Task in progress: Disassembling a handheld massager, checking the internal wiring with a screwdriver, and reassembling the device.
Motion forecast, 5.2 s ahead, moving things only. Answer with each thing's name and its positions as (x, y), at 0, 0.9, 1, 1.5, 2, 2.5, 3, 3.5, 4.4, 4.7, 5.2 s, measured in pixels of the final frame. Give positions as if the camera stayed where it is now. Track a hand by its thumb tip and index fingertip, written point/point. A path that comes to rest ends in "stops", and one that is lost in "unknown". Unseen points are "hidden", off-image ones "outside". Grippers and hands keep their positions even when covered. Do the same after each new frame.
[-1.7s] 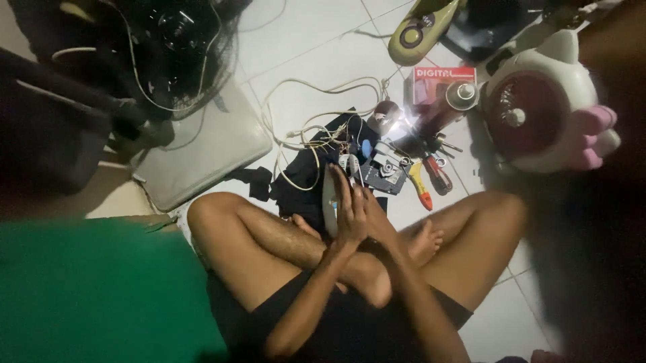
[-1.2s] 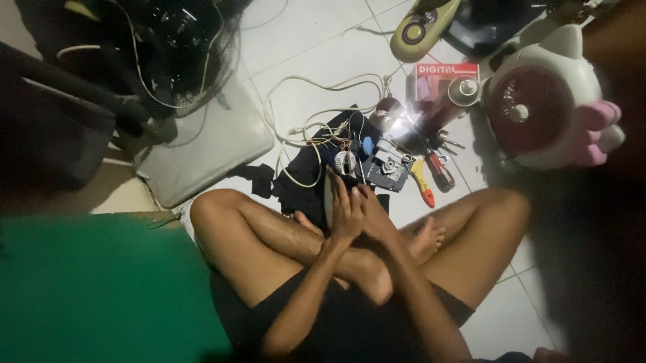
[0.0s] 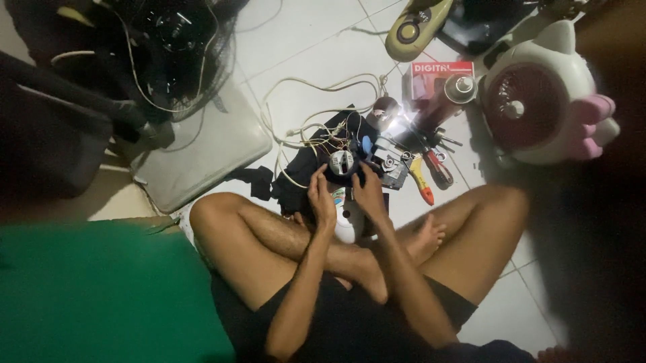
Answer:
white plastic device housing with sticker: (344, 202) (337, 206) (334, 210) (341, 202) (344, 203) (344, 204) (342, 203) (345, 207) (348, 208) (350, 203) (346, 198)
dark blue wiping cloth: (342, 178) (333, 187) hidden hidden hidden (339, 199) (334, 196) (336, 186) (357, 178) (369, 175) (361, 181)
left hand: (321, 173)/(326, 163) (370, 144)/(374, 136) (375, 149)/(375, 137) (379, 138)/(379, 114) (366, 130)/(375, 117) (364, 124)/(369, 125) (370, 132)/(369, 126) (378, 154)/(385, 132) (377, 131)/(374, 116) (333, 127)/(349, 106) (347, 127)/(348, 105)
right hand: (351, 179)/(355, 161) (335, 173)/(340, 160) (334, 174)/(340, 160) (336, 182)/(344, 159) (337, 187)/(347, 157) (347, 210)/(356, 180) (337, 200)/(356, 171) (343, 179)/(345, 175) (348, 180)/(354, 163) (387, 172)/(386, 161) (384, 185)/(378, 173)

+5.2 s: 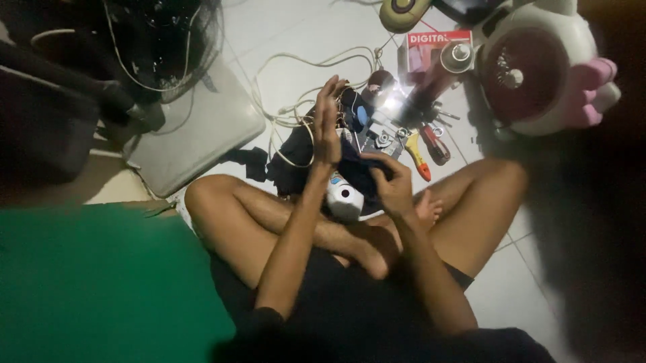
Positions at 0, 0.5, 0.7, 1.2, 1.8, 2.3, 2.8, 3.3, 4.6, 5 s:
white plastic device housing with sticker: (341, 184) (339, 171) (339, 160) (327, 141) (342, 149) (334, 159) (335, 152) (334, 155) (319, 212) (322, 192)
dark blue wiping cloth: (356, 166) (412, 172) (391, 151) (334, 172) (323, 161) (323, 173) (336, 189) (343, 186) (350, 173) (369, 178)
left hand: (341, 111)/(341, 88) (333, 134)/(328, 132) (322, 126)/(316, 129) (311, 123)/(306, 128) (314, 121)/(311, 125) (310, 121)/(307, 124) (310, 121)/(307, 126) (332, 129)/(323, 123) (238, 214)/(260, 197) (264, 158)/(282, 158)
right hand: (380, 170)/(373, 158) (408, 175)/(408, 155) (383, 152)/(379, 127) (332, 175)/(334, 149) (329, 135)/(316, 118) (321, 133)/(320, 114) (344, 197)/(351, 164) (358, 198)/(362, 163) (345, 178)/(325, 158) (381, 219)/(355, 198)

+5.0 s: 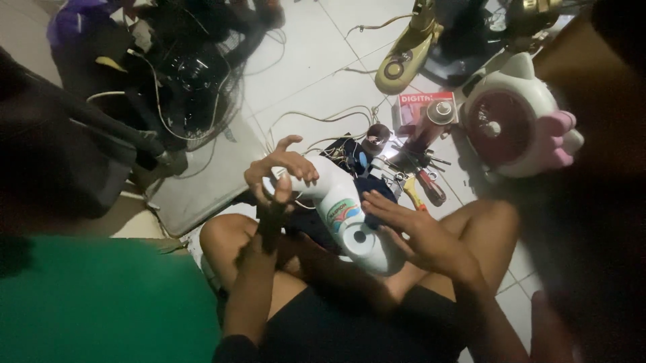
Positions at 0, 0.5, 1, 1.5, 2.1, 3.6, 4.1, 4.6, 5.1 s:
white plastic device housing with sticker: (338, 205) (370, 202) (345, 197) (332, 210) (347, 196) (333, 184) (328, 189) (322, 190) (322, 195)
dark blue wiping cloth: (376, 195) (341, 202) (357, 176) (351, 220) (367, 232) (365, 175) (346, 219) (339, 182) (341, 163)
left hand: (292, 175)/(304, 177) (339, 173)/(335, 176) (347, 162)/(347, 164) (358, 169)/(357, 168) (334, 144)/(334, 150) (301, 181)/(302, 190) (331, 211)/(325, 209) (337, 216)/(334, 211) (341, 217)/(340, 215)
right hand: (389, 230)/(365, 211) (353, 194)/(335, 166) (341, 224)/(346, 186) (357, 253)/(354, 215) (387, 220)/(369, 203) (373, 171)/(366, 161) (343, 228)/(340, 216) (324, 193)/(318, 179) (316, 176)/(318, 157)

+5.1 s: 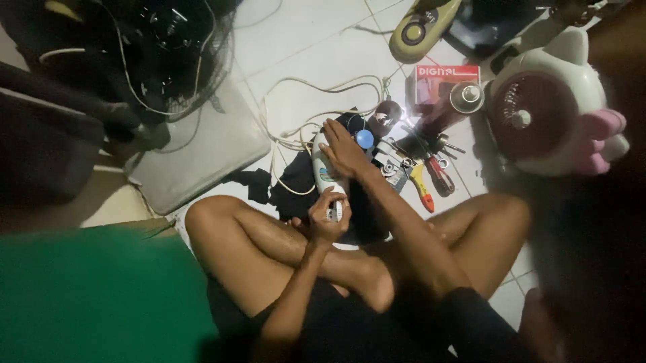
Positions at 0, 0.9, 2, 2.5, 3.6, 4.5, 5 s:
white plastic device housing with sticker: (326, 174) (332, 170) (316, 160) (324, 159) (337, 144) (335, 147) (346, 148)
dark blue wiping cloth: (348, 131) (358, 180) (328, 130) (335, 125) hidden hidden hidden
left hand: (346, 200)/(345, 198) (360, 204)/(340, 182) (344, 173)/(328, 149) (346, 184)/(331, 154) (345, 180)/(338, 148) (343, 183)/(338, 155) (350, 187)/(347, 156)
right hand: (320, 145)/(323, 123) (354, 186)/(355, 180) (323, 136)/(320, 128) (328, 132)/(328, 125) (331, 166)/(327, 154) (334, 167)/(329, 161) (323, 169)/(332, 168)

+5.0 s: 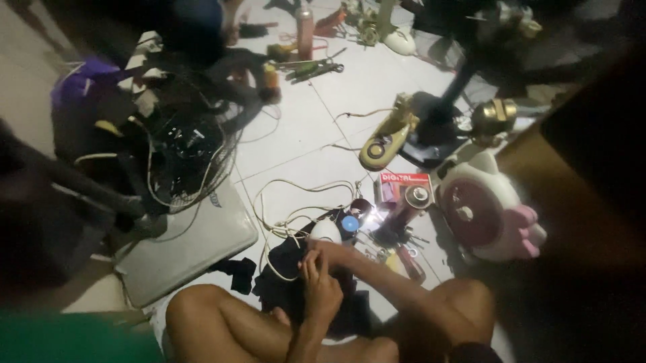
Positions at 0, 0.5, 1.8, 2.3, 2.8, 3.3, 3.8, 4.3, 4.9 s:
white plastic device housing with sticker: (322, 242) (330, 252) (328, 253) (325, 254) (321, 268) (328, 263) (328, 263) (319, 261) (313, 267)
dark blue wiping cloth: hidden hidden hidden hidden (354, 300) (346, 311) (351, 265) (320, 265) (321, 246)
left hand: (330, 279)/(324, 250) (333, 272)/(323, 251) (336, 268)/(329, 249) (336, 266)/(329, 249) (334, 278)/(323, 261) (317, 296)/(316, 293) (342, 266)/(340, 258) (357, 283)/(352, 271) (365, 287)/(361, 271)
right hand: (304, 266)/(312, 265) (334, 272)/(324, 273) (340, 286)/(336, 289) (336, 282)/(334, 272) (371, 290)/(368, 279) (372, 322)/(365, 294) (359, 262)/(361, 250) (337, 284)/(342, 269) (320, 272)/(331, 254)

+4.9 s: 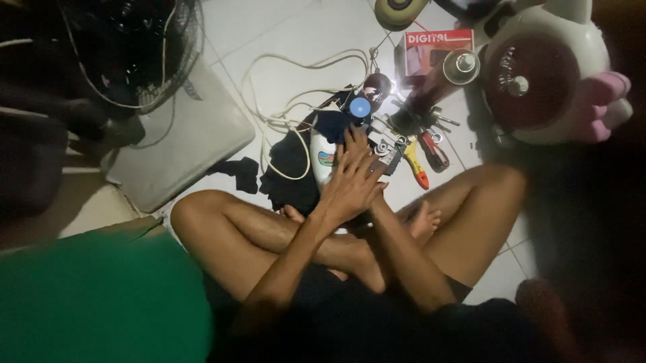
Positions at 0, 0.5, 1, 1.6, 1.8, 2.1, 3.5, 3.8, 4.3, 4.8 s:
white plastic device housing with sticker: (325, 159) (324, 161) (324, 156) (328, 152) (332, 148) (329, 160) (336, 157) (337, 160) (339, 160) (344, 164)
dark blue wiping cloth: (335, 128) (332, 116) (336, 140) (311, 145) (318, 159) (318, 121) (335, 166) (358, 183) (343, 195) (347, 179)
left hand: (385, 186)/(382, 167) (382, 190)/(385, 181) (381, 188)/(390, 177) (373, 179)/(384, 167) (374, 176)/(385, 163) (372, 172)/(382, 153) (377, 174)/(382, 162) (312, 146)/(320, 130) (319, 167)/(330, 153) (310, 167)/(323, 152)
right hand: (333, 158)/(347, 138) (326, 131)/(341, 108) (329, 153)/(341, 123) (310, 161)/(309, 154) (310, 162)/(312, 156) (322, 128)/(317, 122) (343, 175)/(339, 162) (363, 177)/(359, 164) (351, 197)/(342, 188) (360, 177)/(356, 175)

